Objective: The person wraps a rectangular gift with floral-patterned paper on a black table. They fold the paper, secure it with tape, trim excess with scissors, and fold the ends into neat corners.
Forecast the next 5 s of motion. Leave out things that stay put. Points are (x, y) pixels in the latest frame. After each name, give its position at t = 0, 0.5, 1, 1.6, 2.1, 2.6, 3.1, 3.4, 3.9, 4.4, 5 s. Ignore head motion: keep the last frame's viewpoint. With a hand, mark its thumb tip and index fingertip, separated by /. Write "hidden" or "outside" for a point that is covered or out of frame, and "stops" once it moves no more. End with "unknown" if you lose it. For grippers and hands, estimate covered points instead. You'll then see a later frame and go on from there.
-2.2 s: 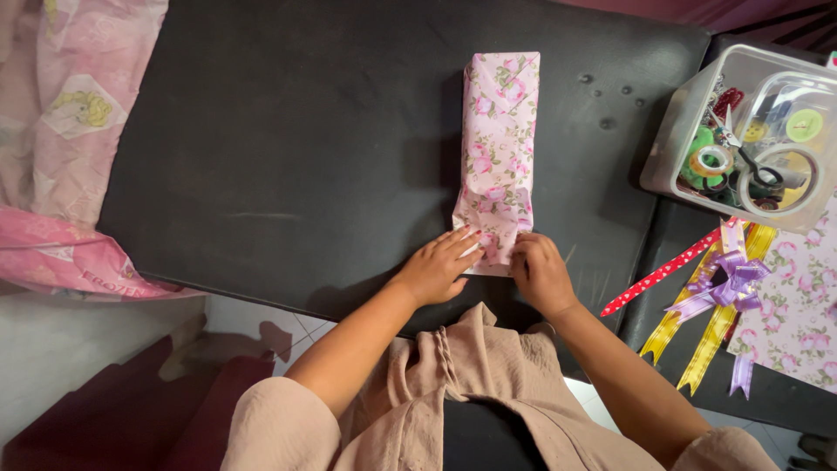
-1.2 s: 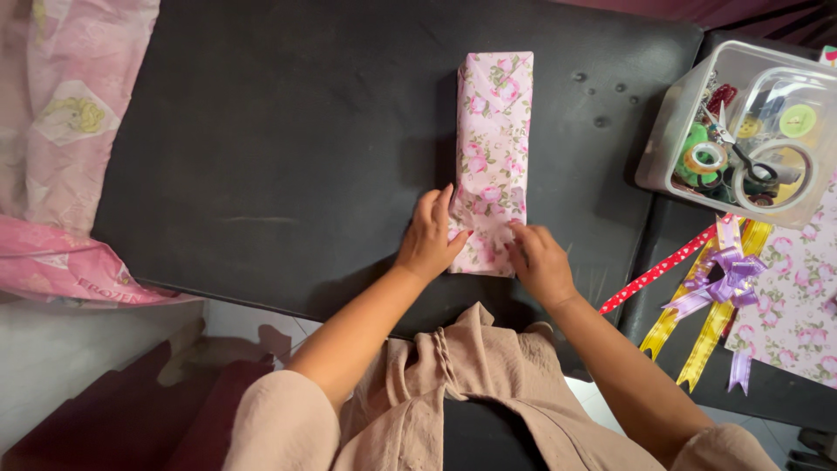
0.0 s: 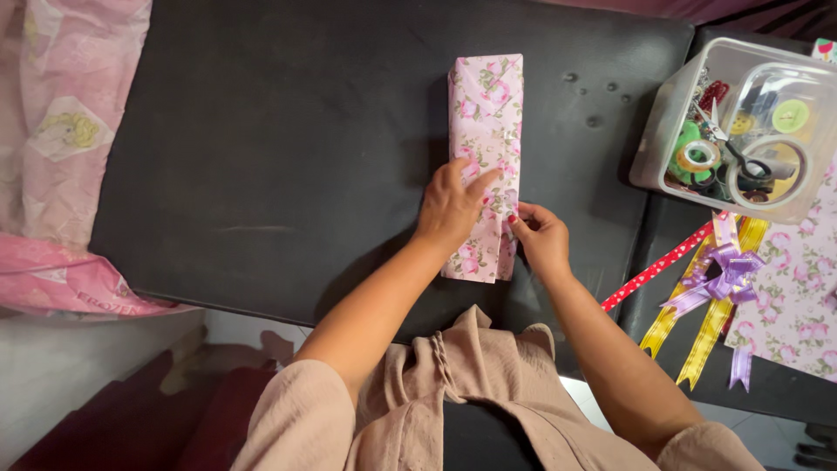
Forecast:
left hand: (480, 198)/(496, 168) (483, 207)/(513, 191) (480, 226)/(481, 187) (463, 209)/(450, 200) (455, 208)/(450, 203) (459, 210)/(453, 210) (467, 214)/(455, 219) stops
right hand: (511, 218)/(512, 207) (509, 217)/(508, 206) (510, 220)/(521, 215) (500, 212)/(511, 179) (518, 214)/(524, 191) (477, 293)/(481, 275) (458, 278)/(466, 271) (457, 283)/(465, 266) (463, 281)/(473, 266) (480, 309)/(474, 290) (489, 213)/(482, 175)

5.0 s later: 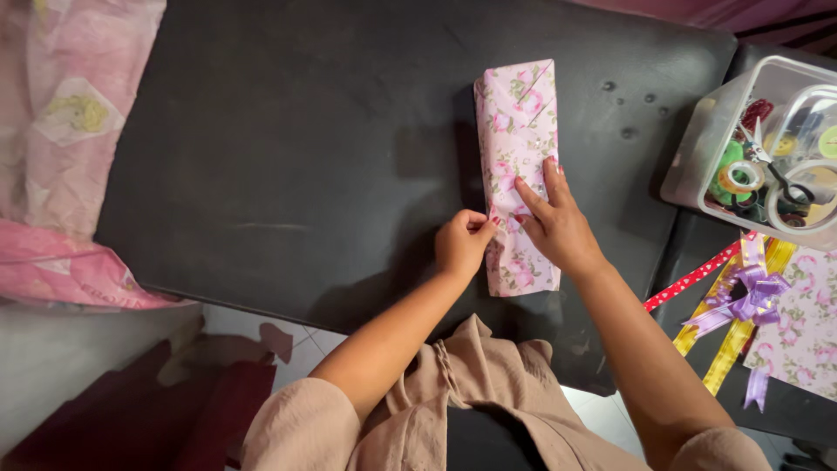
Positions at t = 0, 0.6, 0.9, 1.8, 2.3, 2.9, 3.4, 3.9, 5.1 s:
gift box wrapped in pink floral paper: (521, 174) (516, 168) (514, 168) (507, 171) (507, 180) stops
left hand: (494, 222)/(484, 221) (499, 232)/(484, 220) (491, 232)/(478, 218) (494, 223)/(479, 224) (496, 232)/(485, 235) (497, 237)/(488, 230) (496, 243)/(488, 241) (494, 255)/(486, 255) (500, 245)/(489, 250)
right hand: (520, 220)/(516, 181) (509, 219)/(510, 177) (503, 220)/(506, 176) (511, 302)/(516, 302) (509, 285)/(513, 277) (510, 286)/(511, 282) (518, 282)/(506, 288) (519, 284)/(508, 288) (516, 284)/(511, 254)

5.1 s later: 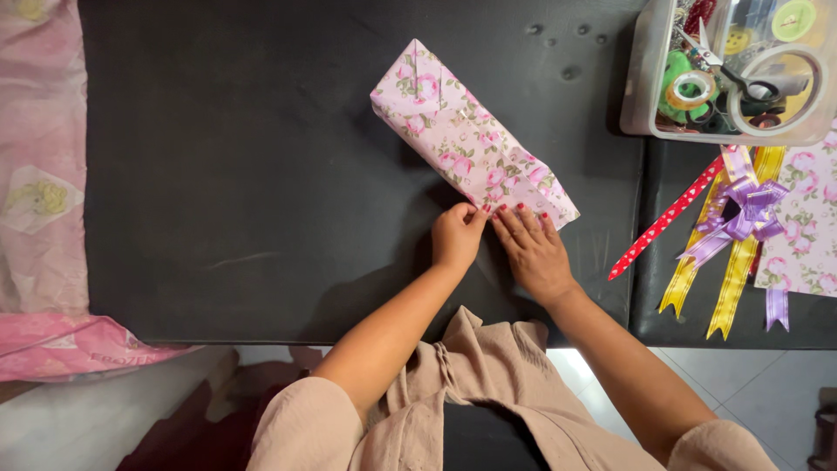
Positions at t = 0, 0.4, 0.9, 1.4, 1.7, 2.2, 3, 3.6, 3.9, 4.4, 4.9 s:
left hand: (485, 210)/(477, 217) (481, 209)/(472, 215) (487, 223)/(463, 223) (527, 163)/(534, 145) (526, 168)/(530, 148) (526, 164)/(525, 153) (528, 162)/(523, 155) (528, 162)/(520, 157) (527, 165)/(517, 154) (527, 163)/(516, 151) (529, 168)/(510, 149)
right hand: (510, 246)/(497, 217) (511, 255)/(504, 227) (544, 269)/(538, 254) (569, 225)/(572, 184) (576, 211)/(579, 182) (574, 214)/(573, 201) (532, 187)/(542, 176) (529, 189)/(541, 194) (530, 195)/(541, 200) (540, 201)/(544, 204) (544, 206)/(551, 204)

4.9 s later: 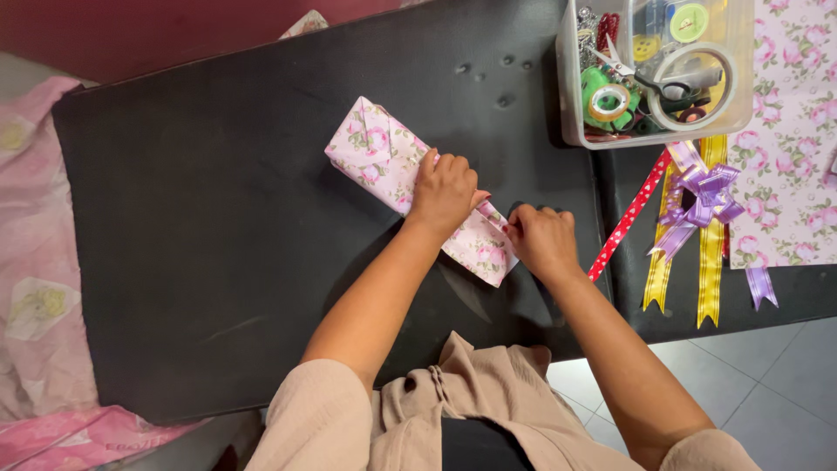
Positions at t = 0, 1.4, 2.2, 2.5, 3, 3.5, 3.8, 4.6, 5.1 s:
gift box wrapped in pink floral paper: (426, 190) (428, 172) (439, 160) (437, 161) (435, 160) (436, 157) stops
left hand: (488, 196)/(466, 182) (481, 282)/(483, 245) (471, 269)/(471, 263) (470, 266)/(467, 260) (460, 253)/(455, 250) (466, 261)/(463, 248) (464, 257)/(464, 240) (465, 256)/(465, 252) (463, 255)/(463, 254)
right hand: (509, 229)/(515, 226) (519, 256)/(501, 239) (509, 273)/(497, 254) (508, 264)/(490, 255) (501, 242)/(494, 238) (498, 233)/(490, 231) (496, 236)/(488, 234) (494, 247)/(493, 240) (500, 246)/(491, 243)

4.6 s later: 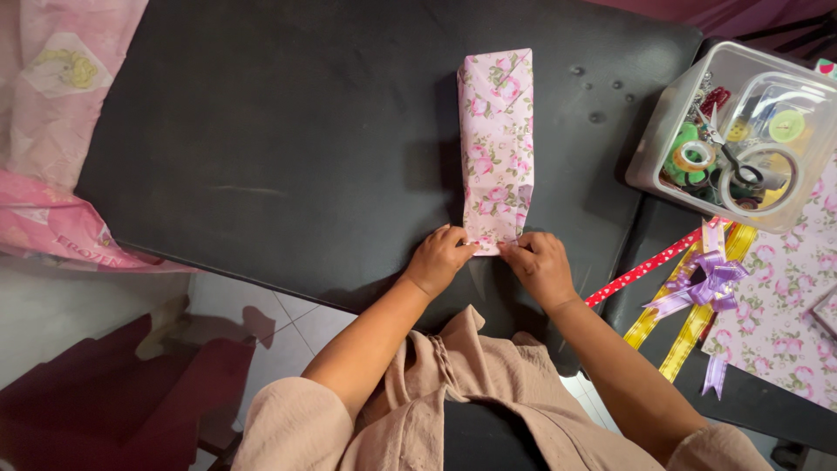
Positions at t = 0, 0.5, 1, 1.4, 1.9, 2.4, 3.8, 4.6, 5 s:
left hand: (470, 251)/(472, 248) (470, 250)/(471, 248) (473, 242)/(470, 240) (472, 231)/(467, 236) (473, 233)/(477, 229) (476, 238)/(480, 230) (481, 225)/(473, 222) (486, 220)/(467, 218) (507, 230)/(503, 225)
right hand: (502, 255)/(504, 248) (508, 256)/(502, 249) (512, 247)/(507, 246) (511, 243)/(506, 238) (498, 249)/(498, 239) (499, 247)/(500, 239) (507, 232)/(508, 230) (522, 221)/(552, 201) (544, 214)/(553, 210)

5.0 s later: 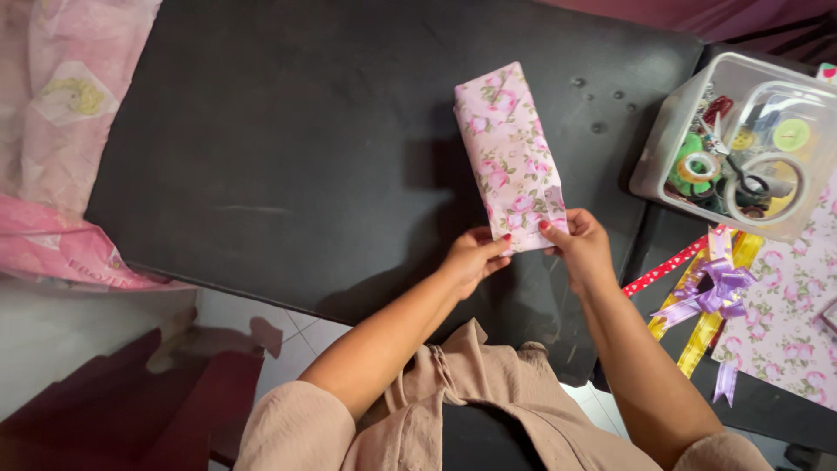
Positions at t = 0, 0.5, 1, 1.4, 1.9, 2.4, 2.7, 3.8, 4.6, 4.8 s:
gift box wrapped in pink floral paper: (510, 157) (549, 175) (635, 210) (617, 189) (615, 190) (625, 195) (627, 192) (609, 184) (598, 171) (594, 173)
left hand: (506, 239)/(503, 233) (599, 288)/(596, 289) (599, 199)/(589, 184) (590, 189)/(577, 174) (581, 176)/(587, 164) (611, 177)/(593, 165) (603, 173)/(589, 166) (608, 164)/(601, 149) (620, 128)/(624, 115) (616, 132)/(617, 121)
right hand: (543, 222)/(551, 218) (616, 190)/(620, 181) (649, 191)/(653, 168) (627, 167)/(641, 144) (623, 163)/(639, 144) (633, 169)/(645, 143) (666, 175)/(669, 154) (654, 170)/(667, 153) (632, 169)/(648, 160) (632, 165)/(647, 160)

